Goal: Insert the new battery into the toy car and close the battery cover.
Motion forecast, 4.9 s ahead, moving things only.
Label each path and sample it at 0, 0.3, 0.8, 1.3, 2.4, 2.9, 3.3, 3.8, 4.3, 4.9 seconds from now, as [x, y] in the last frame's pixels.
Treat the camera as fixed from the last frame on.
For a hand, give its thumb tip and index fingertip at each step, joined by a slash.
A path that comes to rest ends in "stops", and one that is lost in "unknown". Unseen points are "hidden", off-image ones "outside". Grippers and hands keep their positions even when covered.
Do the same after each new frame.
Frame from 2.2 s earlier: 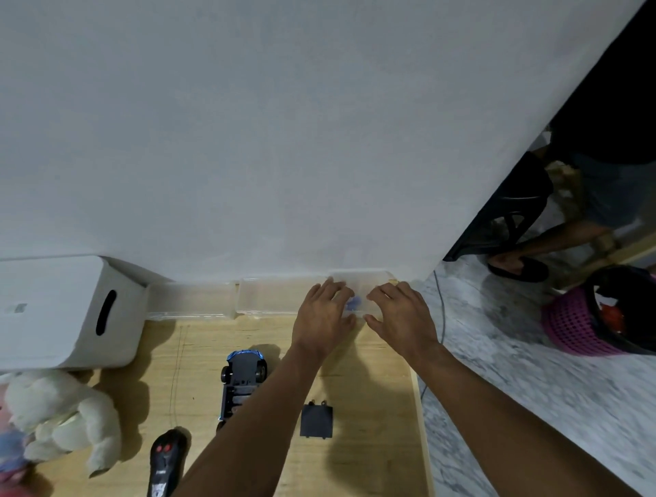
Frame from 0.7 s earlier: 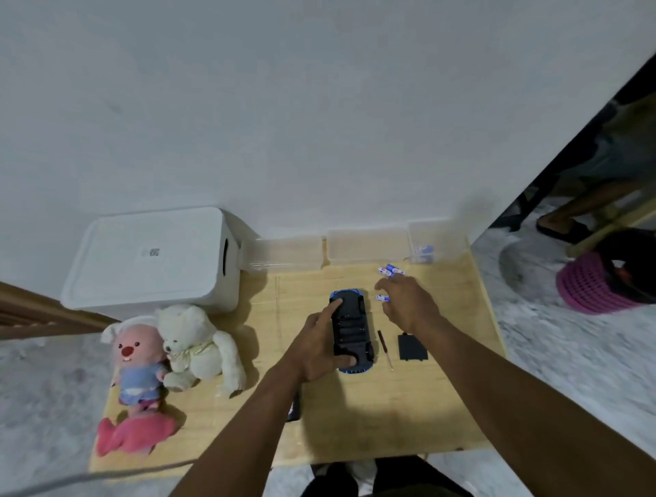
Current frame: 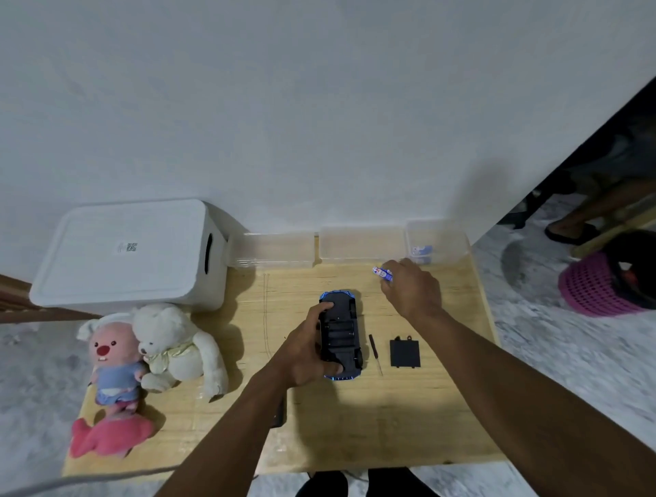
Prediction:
blue and white AA battery: [387, 268] [387, 268] [389, 270] [386, 279] [346, 316] [340, 319] [324, 323] [322, 320] [328, 330] [320, 329]
blue and white AA battery: [382, 274] hidden hidden hidden [371, 312] [373, 320] [356, 327] [358, 318] [354, 329] [331, 334]
left hand: [341, 368]/[334, 308] [350, 361]/[342, 325] [341, 364]/[337, 313] [345, 365]/[334, 305] [340, 356]/[336, 286] [341, 361]/[334, 289] [325, 367]/[318, 292] [327, 362]/[320, 287] [329, 369]/[326, 297] [327, 368]/[325, 297]
right hand: [386, 278]/[388, 269] [382, 286]/[386, 280] [395, 271]/[404, 293] [390, 281]/[395, 281] [348, 316]/[349, 309] [347, 320]/[359, 315] [337, 323]/[340, 315] [336, 318]/[334, 318] [340, 326]/[342, 313] [325, 338]/[322, 323]

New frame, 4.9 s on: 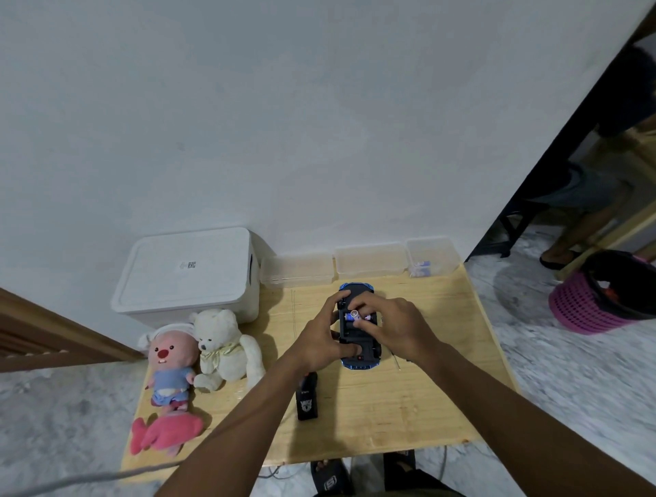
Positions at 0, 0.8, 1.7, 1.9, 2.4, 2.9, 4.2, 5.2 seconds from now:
blue and black toy car: [358, 327] [358, 317] [352, 324] [354, 325] [351, 326] [347, 323] [364, 333] [371, 337]
black battery cover: [412, 356] [412, 356] [412, 356] [412, 356] [412, 356] [412, 356] [412, 356] [409, 338]
blue and white AA battery: [351, 317] [353, 307] [347, 313] [347, 315] [349, 316] [345, 314] [362, 323] [369, 328]
blue and white AA battery: [361, 317] [352, 316] [348, 321] [349, 323] [347, 324] [345, 322] [363, 331] [370, 335]
blue and white AA battery: hidden hidden [362, 311] [361, 313] [356, 328] [346, 329] [365, 339] [371, 342]
left hand: [358, 350]/[352, 293] [357, 341]/[351, 287] [353, 347]/[343, 292] [355, 349]/[345, 294] [352, 350]/[341, 293] [349, 350]/[337, 293] [366, 357]/[357, 305] [373, 361]/[363, 309]
right hand: [356, 322]/[353, 310] [356, 314]/[352, 313] [359, 317]/[355, 306] [359, 320]/[363, 308] [360, 334]/[368, 323] [359, 328]/[357, 323] [419, 326]/[410, 315] [418, 328]/[420, 328]

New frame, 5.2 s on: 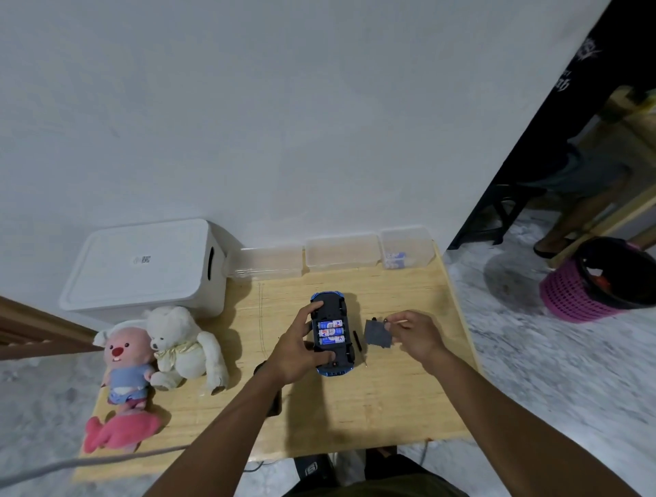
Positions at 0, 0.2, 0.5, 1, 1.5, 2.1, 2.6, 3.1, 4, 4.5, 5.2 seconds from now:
blue and black toy car: [332, 334] [331, 329] [327, 325] [318, 328] [313, 330] [312, 329] [316, 328] [318, 326] [314, 331] [313, 325] [319, 322]
black battery cover: [378, 333] [362, 311] [328, 319] [314, 324] [309, 325] [307, 328] [311, 328] [313, 325] [311, 330] [312, 322] [317, 318]
small black screwdriver: [360, 345] [360, 345] [360, 345] [360, 345] [360, 345] [360, 345] [360, 345] [360, 345] [357, 345] [351, 317] [325, 287]
blue and white AA battery: [332, 340] [331, 335] [326, 337] [318, 340] [313, 340] hidden hidden hidden hidden hidden hidden
left hand: [333, 360]/[325, 305] [331, 354]/[324, 300] [328, 352]/[320, 295] [317, 355]/[311, 295] [312, 357]/[308, 295] [311, 357]/[306, 294] [312, 356]/[309, 296] [313, 355]/[311, 294] [313, 358]/[305, 306] [313, 351]/[307, 299] [318, 345]/[314, 296]
right hand: [385, 324]/[387, 323] [372, 301]/[371, 299] [339, 308]/[338, 304] [328, 313]/[329, 309] [324, 312]/[325, 309] [321, 315]/[322, 309] [321, 318]/[339, 301] [310, 328]/[337, 303] [356, 338]/[362, 330] [351, 305]/[348, 301] [332, 282]/[327, 279]

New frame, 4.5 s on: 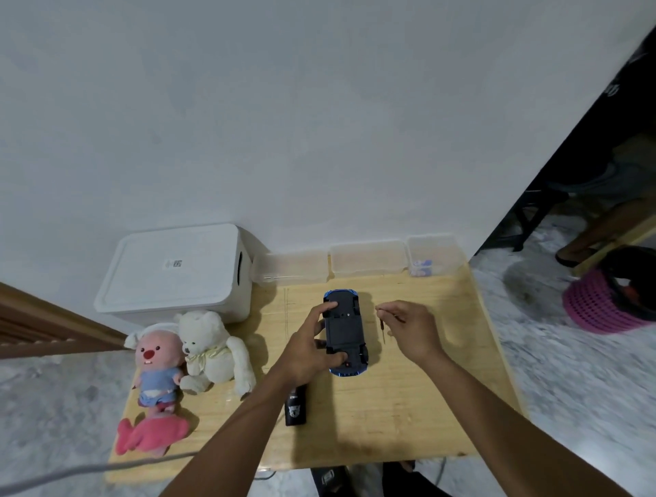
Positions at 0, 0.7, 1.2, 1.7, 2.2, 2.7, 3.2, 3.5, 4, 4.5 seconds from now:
blue and black toy car: [344, 333] [350, 330] [351, 328] [350, 327] [351, 329] [354, 324] [354, 317] stops
black battery cover: [344, 330] [350, 327] [350, 325] [350, 324] [350, 326] [352, 322] [354, 315] stops
small black screwdriver: [382, 326] [360, 296] [360, 293] [362, 292] [357, 296] [356, 295] [359, 285] [363, 280] stops
left hand: [344, 359]/[338, 307] [350, 354]/[345, 303] [350, 352]/[345, 302] [350, 352]/[344, 300] [351, 353]/[344, 302] [353, 349]/[348, 298] [353, 343]/[348, 292] [351, 340]/[345, 290] [353, 340]/[349, 290] [354, 342]/[350, 289]
right hand: [381, 313]/[378, 309] [366, 290]/[361, 287] [365, 291]/[361, 286] [369, 288]/[363, 284] [361, 296]/[358, 291] [357, 290]/[357, 282] [363, 281]/[357, 274] [361, 281]/[366, 277] [363, 277]/[368, 278] [367, 279]/[369, 278]

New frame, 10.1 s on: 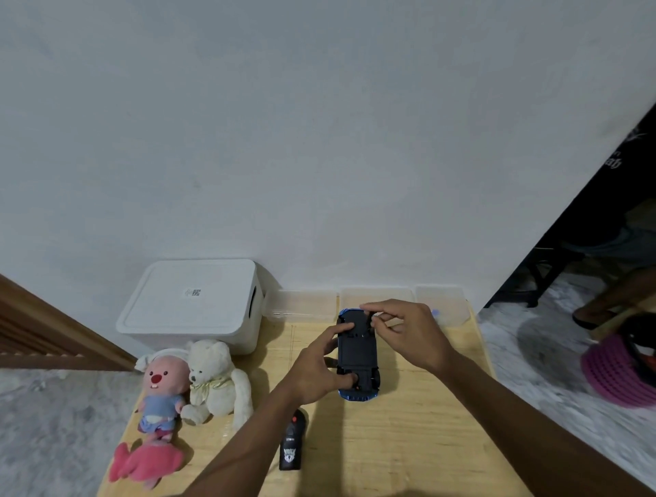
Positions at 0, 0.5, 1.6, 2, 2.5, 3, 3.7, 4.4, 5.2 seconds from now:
right hand: [375, 319]/[362, 308] [364, 320]/[361, 315] [371, 318]/[362, 311] [371, 319]/[361, 310] [366, 318]/[358, 310] [379, 326]/[367, 329] [363, 319]/[358, 306] [368, 320]/[357, 314] [371, 319]/[365, 316]

